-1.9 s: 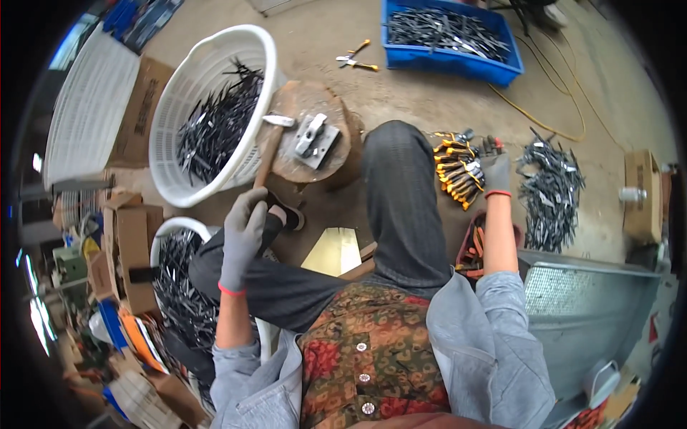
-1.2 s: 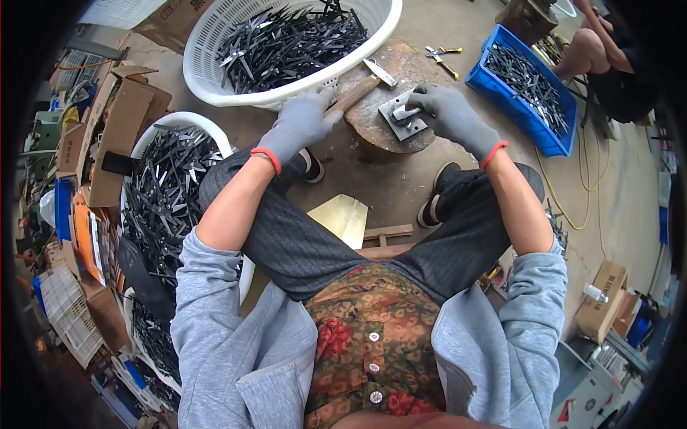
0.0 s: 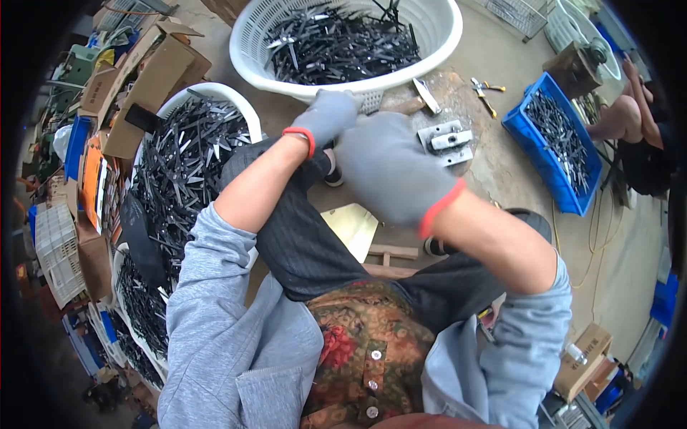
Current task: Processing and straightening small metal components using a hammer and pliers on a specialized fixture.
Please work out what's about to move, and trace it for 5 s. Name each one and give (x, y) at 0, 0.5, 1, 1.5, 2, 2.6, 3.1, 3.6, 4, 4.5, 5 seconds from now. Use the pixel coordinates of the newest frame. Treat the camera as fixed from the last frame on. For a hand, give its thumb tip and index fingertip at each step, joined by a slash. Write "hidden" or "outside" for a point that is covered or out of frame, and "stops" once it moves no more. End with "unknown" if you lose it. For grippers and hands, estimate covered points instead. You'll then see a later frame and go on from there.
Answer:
black metal shears: hidden hidden hidden hidden hidden (476, 100) (483, 120) (478, 137) (477, 143) (461, 140) (426, 124)
left hand: (363, 118)/(352, 110) (364, 125)/(358, 118) (371, 117)/(365, 102) (332, 49)/(332, 45) (340, 42)/(341, 42) (397, 69)/(415, 71) (430, 146)/(421, 173) (445, 187)/(433, 213) (446, 194)/(453, 187) (406, 144)/(405, 110) (404, 160)/(397, 141)
right hand: (334, 166)/(346, 160) (292, 227)/(299, 216) (274, 255)/(281, 243) (441, 133)/(457, 140) (462, 135)/(473, 139) (462, 118)/(486, 80) (480, 134)/(454, 118) (459, 146)/(449, 155) (453, 151)/(451, 152) (452, 154)/(462, 155) (408, 210)/(420, 204)

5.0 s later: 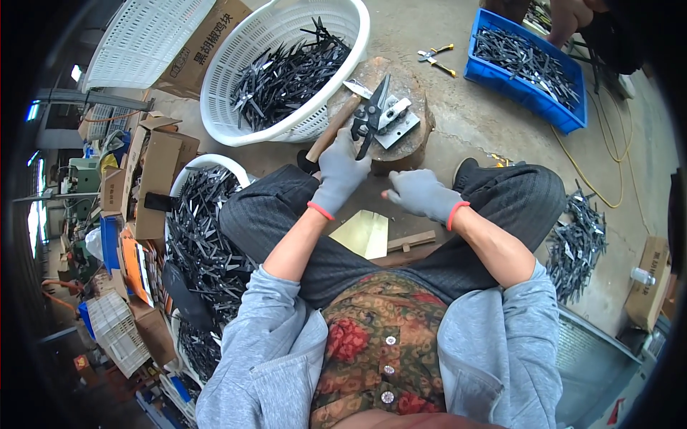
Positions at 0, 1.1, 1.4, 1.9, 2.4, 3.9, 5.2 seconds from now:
black metal shears: (370, 114) (152, 147) (341, 130) (408, 135) (430, 123) (399, 146) (402, 138)
left hand: (366, 153)/(354, 140) (255, 104)/(234, 115) (341, 165)/(322, 152) (401, 197)/(375, 137) (375, 181)/(379, 171) (348, 145)/(347, 145) (348, 118)/(344, 117)
right hand: (386, 194)/(400, 185) (388, 212)/(398, 202) (389, 199)/(404, 190) (392, 149)/(377, 142) (409, 131)/(412, 139) (409, 150)/(406, 164) (408, 143)/(406, 156)

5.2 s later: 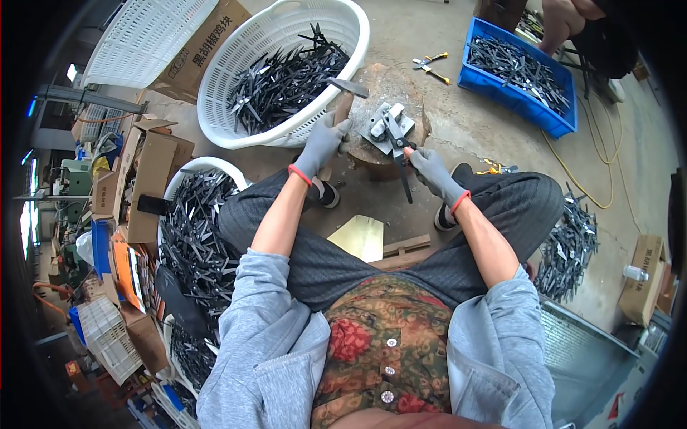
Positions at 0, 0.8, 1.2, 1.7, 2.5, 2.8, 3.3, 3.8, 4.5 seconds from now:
wooden-handled hammer: (339, 116) (341, 133) (341, 133) (340, 128) (359, 132) (351, 124) (337, 122) (345, 133) (346, 132)
black metal shears: (399, 143) (402, 108) (393, 117) (405, 144) (405, 147) (405, 148) (406, 138) (414, 118) (460, 90)
left hand: (346, 123)/(343, 122) (391, 167)/(393, 170) (392, 171)/(391, 175) (337, 143)/(330, 136) (370, 159)/(368, 158) (355, 145)/(342, 135) (344, 133)/(343, 139) (337, 138)/(330, 139) (342, 142)/(336, 141)
right hand: (405, 147)/(402, 160) (385, 132)/(375, 133) (376, 146)/(373, 140) (412, 168)/(426, 152) (410, 171)/(426, 155) (414, 171)/(426, 154) (399, 162)/(405, 143) (399, 138)/(401, 138) (476, 68)/(471, 72)

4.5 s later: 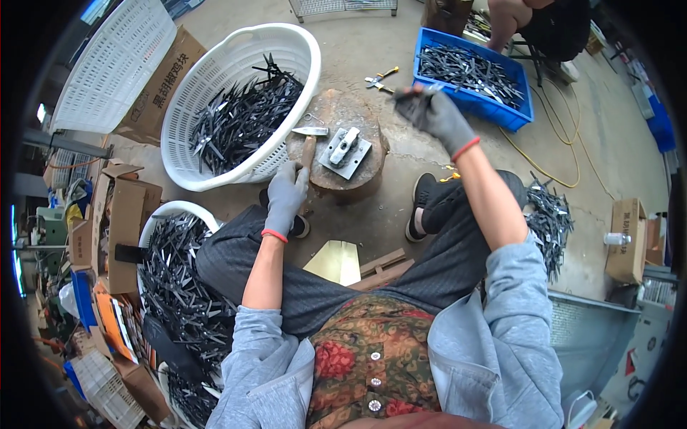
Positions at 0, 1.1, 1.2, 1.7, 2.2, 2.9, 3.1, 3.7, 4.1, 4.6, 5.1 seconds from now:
black metal shears: hidden hidden hidden hidden hidden (258, 101) (238, 69) (332, 72) (323, 82) (308, 101) (345, 131)
left hand: (305, 170)/(299, 170) (232, 137)/(232, 134) (253, 127)/(254, 118) (246, 132)/(247, 129) (242, 139)/(245, 129) (256, 105)/(251, 105) (228, 87)/(229, 77) (310, 162)/(308, 151) (292, 140)/(316, 161) (321, 167)/(339, 194) (337, 181)/(336, 174)
right hand: (424, 81)/(420, 85) (348, 69)/(332, 76) (337, 74)/(330, 83) (340, 75)/(330, 85) (319, 86)/(310, 97) (308, 93)/(300, 103) (332, 68)/(317, 91) (323, 84)/(300, 90) (311, 96)/(301, 105) (292, 121)/(297, 141) (344, 152)/(335, 149)

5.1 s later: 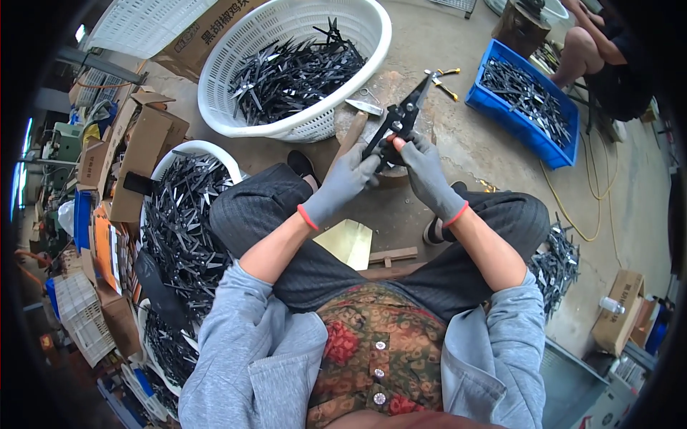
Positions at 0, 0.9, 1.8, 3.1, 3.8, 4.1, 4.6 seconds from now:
black metal shears: (400, 120) (375, 145) (210, 159) (397, 153) (380, 163) (381, 175) (392, 165)
left hand: (381, 162)/(379, 157) (366, 176)/(352, 162) (318, 120)/(312, 119) (398, 200)/(387, 180) (387, 210)/(386, 191) (380, 215)/(389, 201) (352, 140)/(337, 131)
right hand: (395, 139)/(386, 133) (399, 161)/(390, 165) (397, 160)/(389, 163) (377, 175)/(369, 156) (364, 194)/(360, 169) (390, 173)/(379, 172) (404, 170)/(397, 179)

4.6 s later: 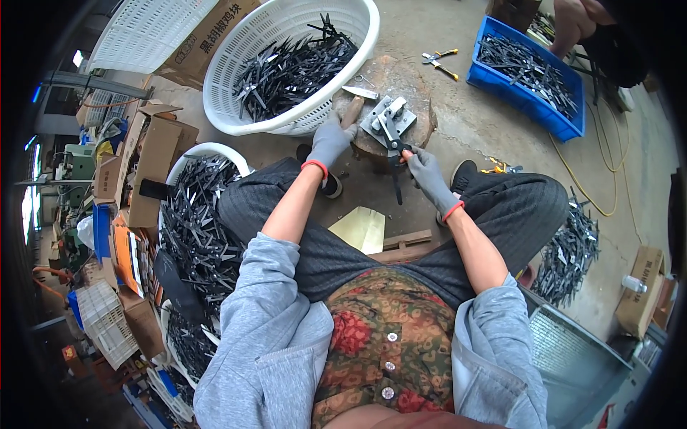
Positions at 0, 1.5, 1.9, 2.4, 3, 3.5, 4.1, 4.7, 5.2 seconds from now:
wooden-handled hammer: (348, 118) (341, 135) (347, 138) stops
black metal shears: (394, 146) (396, 131) (420, 105) (415, 123) (427, 121) hidden hidden hidden hidden
left hand: (354, 127)/(338, 119) (348, 116)/(349, 133) (375, 152)/(378, 169) (404, 175)/(391, 183) (396, 187)/(384, 192) (386, 191)/(378, 191) (289, 124)/(284, 126) (281, 104)/(276, 101) (249, 58)/(252, 62)
right hand: (406, 150)/(401, 160) (404, 139)/(402, 155) (417, 119)/(407, 124) (398, 134)/(397, 143) (412, 130)/(413, 132) (517, 51)/(494, 52) (456, 29)/(430, 33) (422, 28)/(406, 41) (407, 32)/(396, 48)

